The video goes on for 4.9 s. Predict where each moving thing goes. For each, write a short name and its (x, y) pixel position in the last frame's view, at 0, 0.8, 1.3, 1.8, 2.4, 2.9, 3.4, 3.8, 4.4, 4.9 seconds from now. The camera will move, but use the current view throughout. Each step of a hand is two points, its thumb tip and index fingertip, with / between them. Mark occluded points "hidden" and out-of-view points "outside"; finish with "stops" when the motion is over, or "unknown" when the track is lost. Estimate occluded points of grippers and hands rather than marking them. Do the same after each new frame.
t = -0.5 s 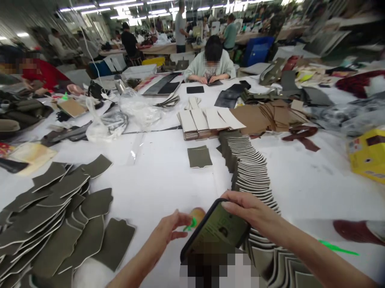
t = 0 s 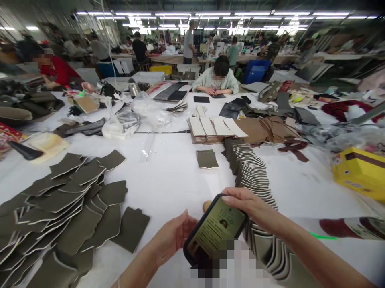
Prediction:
smartphone in black case: (215, 230) (124, 257) (131, 251) (132, 259) (131, 261) (132, 260) (132, 260) (129, 262) (129, 265) (129, 266)
left hand: (188, 210)/(200, 226) (119, 232)/(146, 238) (122, 235)/(144, 237) (123, 242)/(143, 247) (122, 244)/(142, 250) stops
right hand: (222, 198)/(225, 208) (132, 216)/(131, 222) (141, 235)/(137, 233) (139, 252)/(137, 245) (139, 256)/(136, 249) (141, 256)/(138, 246) (143, 252)/(141, 252) (140, 258)/(136, 247) (130, 270)/(134, 249) (126, 279)/(133, 253)

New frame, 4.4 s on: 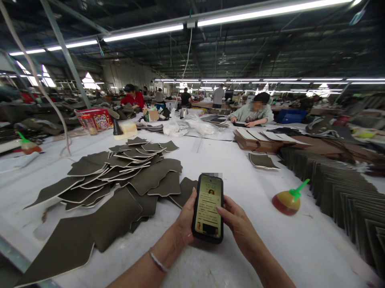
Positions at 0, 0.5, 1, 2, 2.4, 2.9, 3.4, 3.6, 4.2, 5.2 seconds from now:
right hand: (218, 204)/(213, 194) (214, 210)/(213, 196) (217, 206)/(215, 198) (220, 202)/(215, 198) (219, 203)/(217, 200) (221, 201)/(218, 202) (222, 201)/(218, 201) (223, 201)/(218, 203) (223, 198)/(221, 205) (215, 213)/(216, 197)

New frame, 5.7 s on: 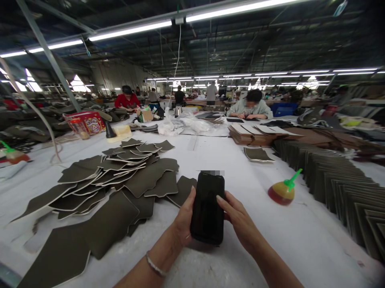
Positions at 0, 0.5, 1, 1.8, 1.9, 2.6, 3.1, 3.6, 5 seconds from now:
smartphone in black case: (208, 208) (202, 202) (201, 201) (201, 200) (201, 200) (209, 208) (207, 206) (205, 205) (203, 204)
left hand: (196, 187)/(218, 194) (189, 183)/(215, 193) (188, 182)/(214, 192) (188, 182)/(215, 192) (188, 182)/(214, 191) (195, 189)/(219, 198) (193, 188)/(217, 198) (191, 186)/(216, 197) (189, 184)/(217, 197)
right hand: (217, 195)/(212, 194) (210, 214)/(207, 187) (207, 224)/(210, 185) (207, 229)/(211, 184) (207, 226)/(210, 185) (204, 205)/(210, 193) (202, 211)/(210, 190) (206, 207)/(209, 189) (210, 214)/(208, 189)

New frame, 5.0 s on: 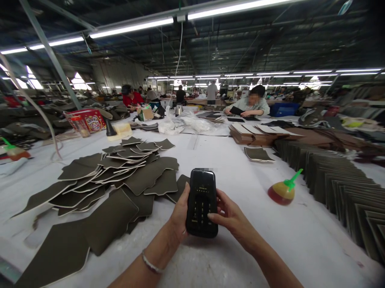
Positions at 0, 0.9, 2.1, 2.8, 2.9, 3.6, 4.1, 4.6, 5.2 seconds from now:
right hand: (209, 212)/(208, 188) (214, 205)/(208, 188) (211, 204)/(209, 192) (210, 204)/(209, 192) (211, 203)/(209, 192) (214, 199)/(209, 189) stops

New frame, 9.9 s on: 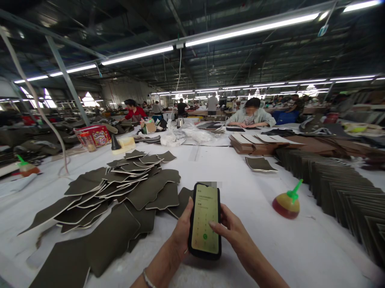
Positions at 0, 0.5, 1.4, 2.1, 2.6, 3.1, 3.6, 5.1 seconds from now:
smartphone in black case: (205, 220) (205, 219) (191, 260) outside outside outside stops
left hand: (193, 198)/(218, 207) (192, 198)/(215, 206) (172, 227)/(208, 240) (175, 271)/outside (175, 268)/outside stops
right hand: (210, 220)/(208, 205) (213, 213)/(209, 202) outside/(201, 277) outside outside outside outside outside

